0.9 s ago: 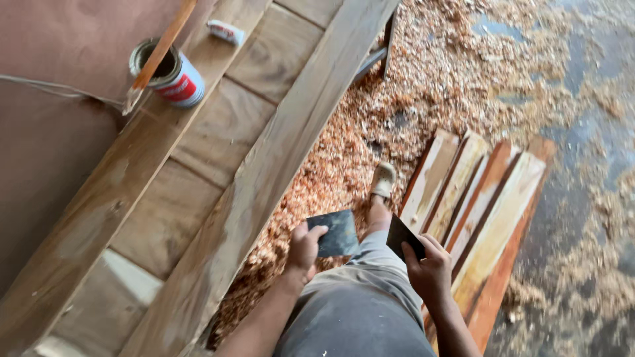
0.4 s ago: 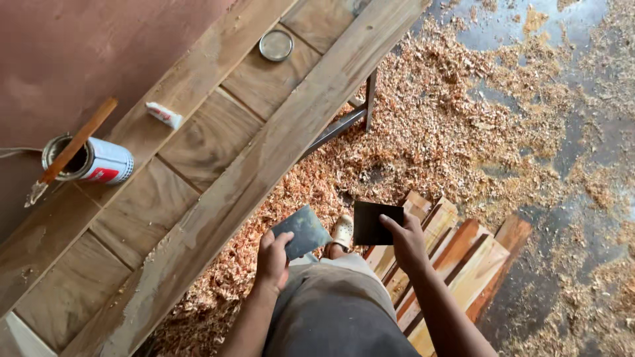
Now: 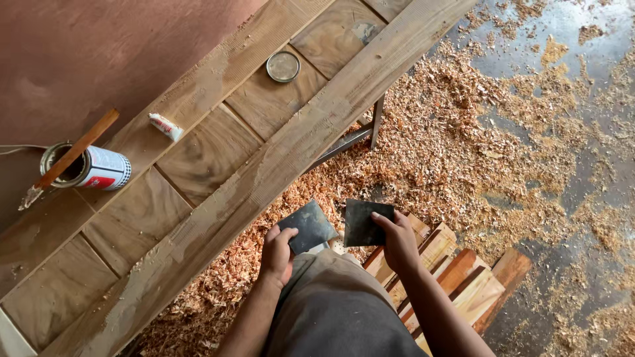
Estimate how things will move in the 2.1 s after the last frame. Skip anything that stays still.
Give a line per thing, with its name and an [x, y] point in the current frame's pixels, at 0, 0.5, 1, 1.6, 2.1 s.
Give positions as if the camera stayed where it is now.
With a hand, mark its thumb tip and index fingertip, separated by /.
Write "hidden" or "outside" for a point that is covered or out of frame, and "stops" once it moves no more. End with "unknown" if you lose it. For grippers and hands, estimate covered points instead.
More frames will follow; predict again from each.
blue-gray metal scraper: [307, 227] [302, 155] [282, 147] [279, 143] [279, 140]
dark metal scraper: [368, 223] [367, 158] [331, 114] [305, 109] hidden
left hand: [294, 230]/[297, 223] [290, 160]/[291, 156] [272, 151]/[257, 145] [274, 153]/[272, 161] [244, 175]/[220, 179]
right hand: [376, 214]/[371, 213] [374, 147]/[371, 149] [332, 105]/[333, 107] [297, 102]/[290, 93] [280, 130]/[271, 118]

